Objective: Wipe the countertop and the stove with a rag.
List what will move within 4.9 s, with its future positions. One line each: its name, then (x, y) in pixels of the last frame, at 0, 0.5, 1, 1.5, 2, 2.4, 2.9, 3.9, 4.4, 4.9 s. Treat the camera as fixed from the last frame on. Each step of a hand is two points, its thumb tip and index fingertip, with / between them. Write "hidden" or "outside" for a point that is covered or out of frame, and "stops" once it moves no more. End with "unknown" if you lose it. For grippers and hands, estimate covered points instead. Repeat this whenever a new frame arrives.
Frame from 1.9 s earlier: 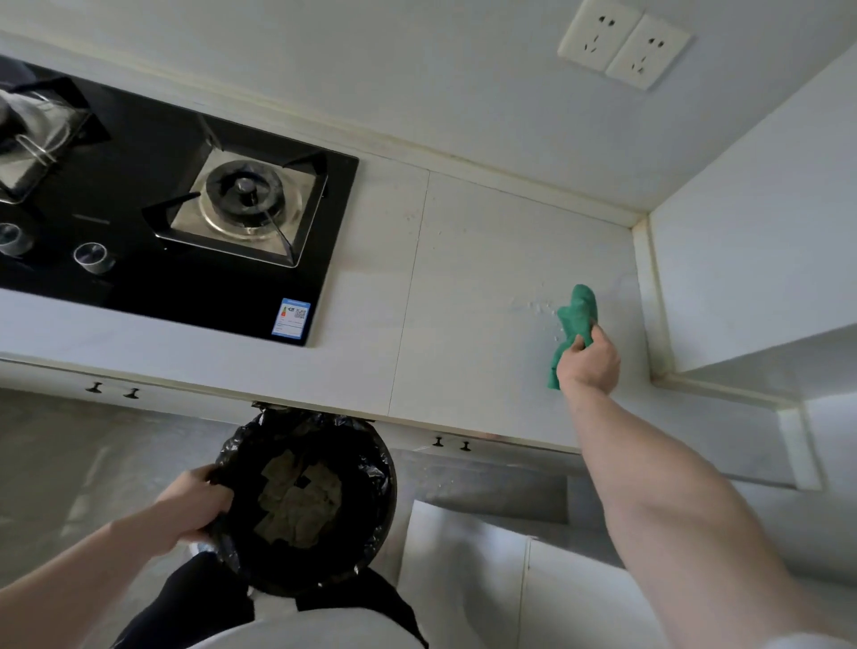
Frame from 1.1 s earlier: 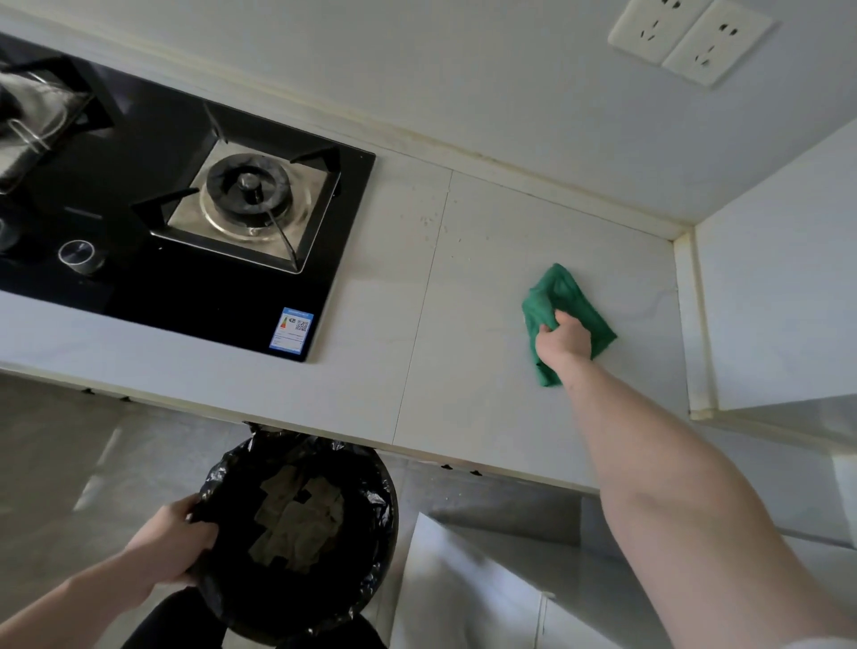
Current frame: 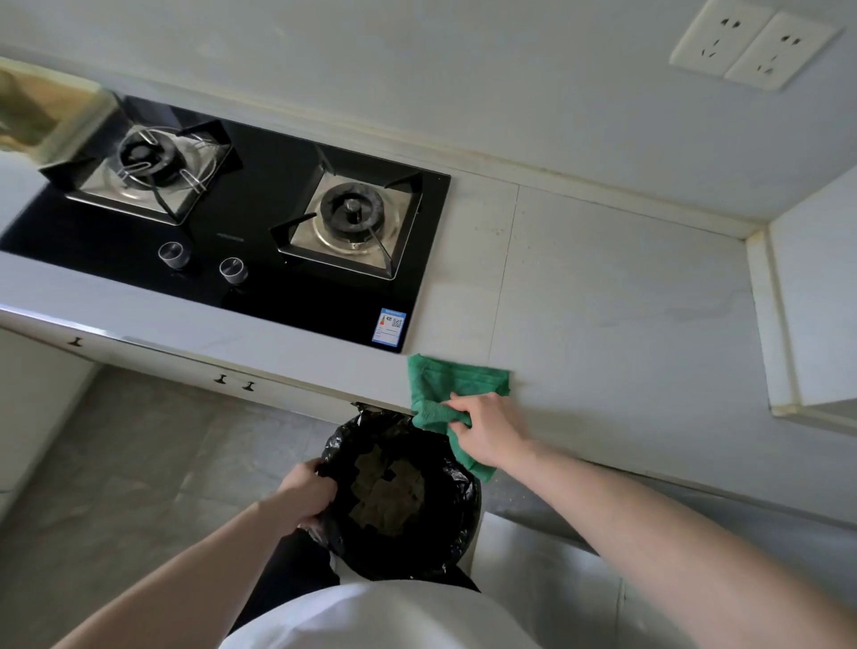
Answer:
green rag: (453, 397) (441, 391) (468, 365) (423, 422) (447, 358) (370, 434) (436, 363) (523, 266) (521, 228) (487, 257)
round trash bin with black liner: (399, 495) (394, 495) (389, 491) (387, 494) (384, 492) (380, 508) (371, 486) (366, 483) stops
left hand: (319, 497)/(338, 475) (312, 496)/(332, 475) (307, 498)/(328, 477) (307, 502)/(326, 482) (307, 504)/(326, 487) (302, 504)/(321, 487) (288, 486)/(305, 483) (287, 482)/(303, 473) stops
right hand: (451, 418)/(440, 398) (443, 382)/(441, 382) (466, 384)/(474, 360) (422, 444)/(413, 422) (457, 368)/(453, 358) (387, 455)/(372, 433) (448, 372)/(443, 358) (538, 280)/(534, 263) (528, 239)/(530, 226) (487, 279)/(488, 263)

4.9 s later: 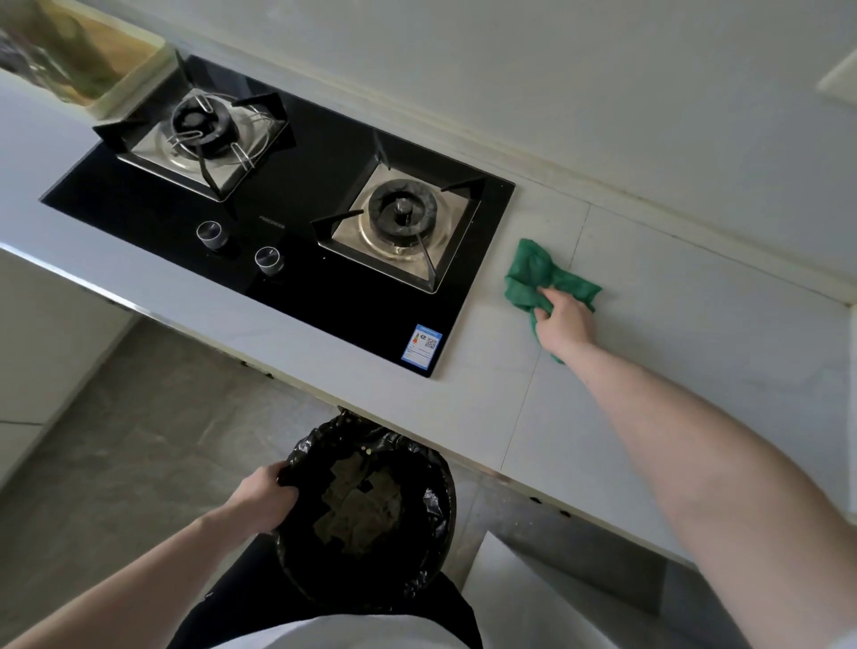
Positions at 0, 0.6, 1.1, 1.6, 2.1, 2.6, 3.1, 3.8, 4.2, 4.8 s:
green rag: (542, 284) (480, 365) (408, 462) (487, 400) (451, 434) (467, 423) (457, 385) (398, 391) (359, 408) (423, 430)
round trash bin with black liner: (366, 513) (380, 512) (374, 527) (377, 517) (378, 518) (376, 521) (372, 516) (356, 511) (345, 509) (349, 510)
left hand: (285, 496)/(301, 487) (301, 518)/(314, 501) (298, 516)/(313, 499) (295, 517)/(311, 502) (296, 520)/(313, 504) (296, 524)/(313, 506) (286, 520)/(307, 497) (267, 521)/(287, 503) (256, 521)/(279, 504) (261, 521)/(282, 511)
right hand: (538, 310)/(543, 291) (481, 400)/(477, 370) (420, 483)/(408, 460) (498, 396)/(497, 404) (453, 458)/(451, 436) (473, 424)/(470, 426) (449, 403)/(450, 399) (406, 389)/(408, 389) (365, 437)/(364, 412) (430, 425)/(436, 436)

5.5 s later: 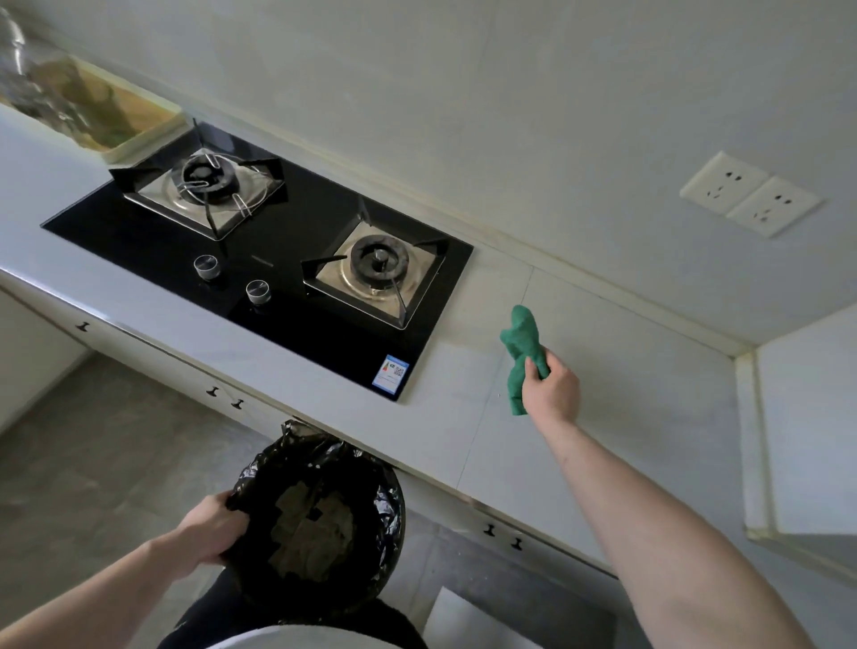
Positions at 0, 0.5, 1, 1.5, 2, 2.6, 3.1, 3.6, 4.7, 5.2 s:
green rag: (524, 351) (503, 285) (477, 294) (433, 387) (514, 333) (530, 285) (492, 268) (459, 330) (492, 389) (365, 469)
round trash bin with black liner: (316, 523) (314, 530) (313, 536) (331, 525) (337, 533) (332, 532) (327, 528) (338, 529) (348, 531) (343, 543)
right hand: (531, 363)/(530, 358) (510, 290)/(515, 275) (470, 319)/(473, 305) (434, 424)/(428, 396) (534, 355)/(533, 328) (540, 293)/(542, 281) (481, 282)/(481, 273) (455, 359)/(454, 342) (481, 417)/(484, 398) (382, 491)/(369, 469)

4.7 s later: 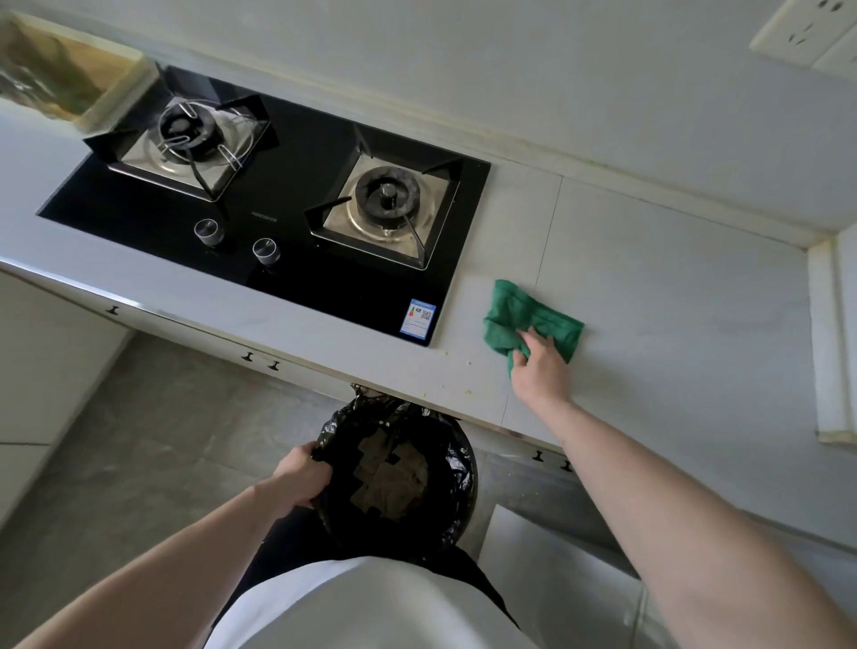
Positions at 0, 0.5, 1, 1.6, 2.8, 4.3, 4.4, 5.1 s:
green rag: (526, 322) (402, 420) (470, 341) (382, 385) (524, 369) (592, 357) (610, 367) (493, 363)
round trash bin with black liner: (395, 476) (392, 488) (398, 475) (385, 484) (391, 476) (396, 481) (394, 483) (348, 478)
left hand: (321, 474)/(336, 457) (321, 473)/(335, 457) (321, 477)/(338, 457) (311, 464)/(331, 446) (316, 466)/(335, 450) (322, 469)/(341, 453) (320, 471)/(340, 454) (268, 480)/(288, 464)
right hand: (517, 353)/(519, 333) (422, 440)/(407, 420) (488, 348)/(481, 333) (392, 413)/(380, 391) (538, 372)/(534, 365) (604, 366)/(605, 376) (619, 377)/(623, 386) (479, 385)/(486, 373)

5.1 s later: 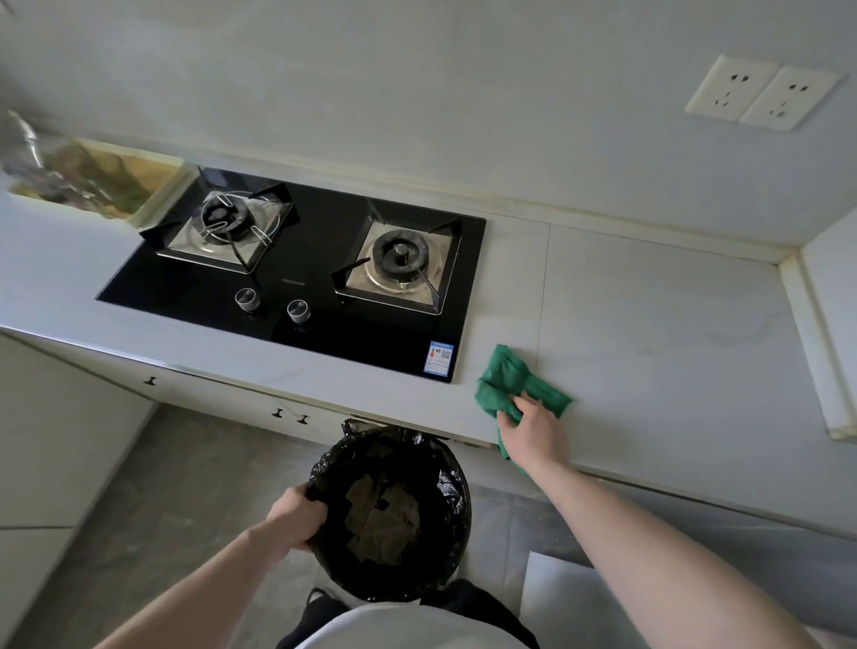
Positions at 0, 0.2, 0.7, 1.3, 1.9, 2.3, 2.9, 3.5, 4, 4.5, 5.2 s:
green rag: (512, 389) (489, 392) (491, 421) (641, 431) (464, 355) (379, 335) (291, 290) (263, 310) (142, 410) (155, 271) (38, 369)
round trash bin with black liner: (388, 513) (370, 514) (331, 520) (372, 507) (339, 507) (245, 518) (153, 480) (176, 447) (149, 453) (108, 450) (74, 436)
left hand: (314, 519)/(331, 504) (294, 517)/(311, 503) (249, 512)/(270, 498) (294, 511)/(309, 502) (261, 544)/(273, 530) (165, 561)/(173, 550) (75, 525)/(86, 519) (107, 486)/(117, 475) (81, 481)/(98, 469) (28, 489)/(48, 475) (2, 491)/(20, 478)
right hand: (501, 410)/(506, 399) (481, 412)/(484, 407) (501, 419)/(501, 420) (658, 438)/(652, 442) (466, 359)/(466, 361) (368, 334)/(376, 339) (288, 282)/(299, 291) (254, 323)/(268, 323) (136, 399)/(158, 409) (152, 264)/(165, 276) (34, 358)/(44, 369)

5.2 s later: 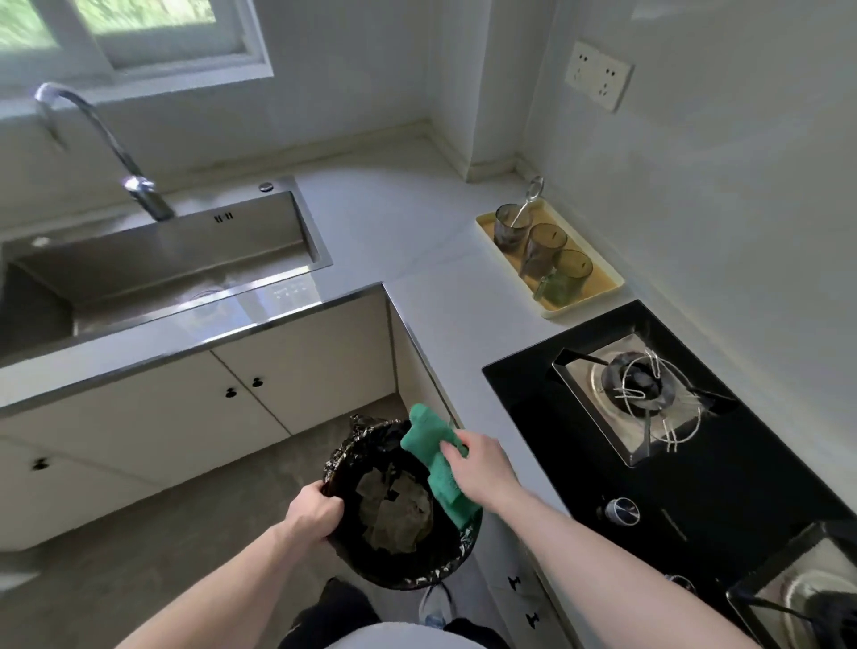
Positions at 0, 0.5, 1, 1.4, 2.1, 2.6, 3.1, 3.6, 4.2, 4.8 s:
green rag: (438, 455) (362, 376) (361, 385) (370, 410) (372, 428) (365, 435) (339, 402) (186, 331) outside outside
round trash bin with black liner: (399, 504) (308, 476) (308, 444) (342, 447) (356, 457) (349, 455) (333, 451) (333, 451) hidden hidden
left hand: (332, 508)/(344, 498) (238, 502)/(249, 493) (256, 453)/(263, 447) (309, 451)/(313, 448) (328, 463)/(331, 462) (323, 473)/(319, 472) (270, 449)/(277, 434) (87, 384)/(96, 359) outside outside
right hand: (443, 442)/(441, 458) (368, 364)/(367, 379) (367, 381)/(362, 388) (375, 406)/(369, 405) (377, 424)/(371, 422) (371, 432)/(364, 429) (348, 401)/(341, 402) (194, 327)/(180, 324) outside outside

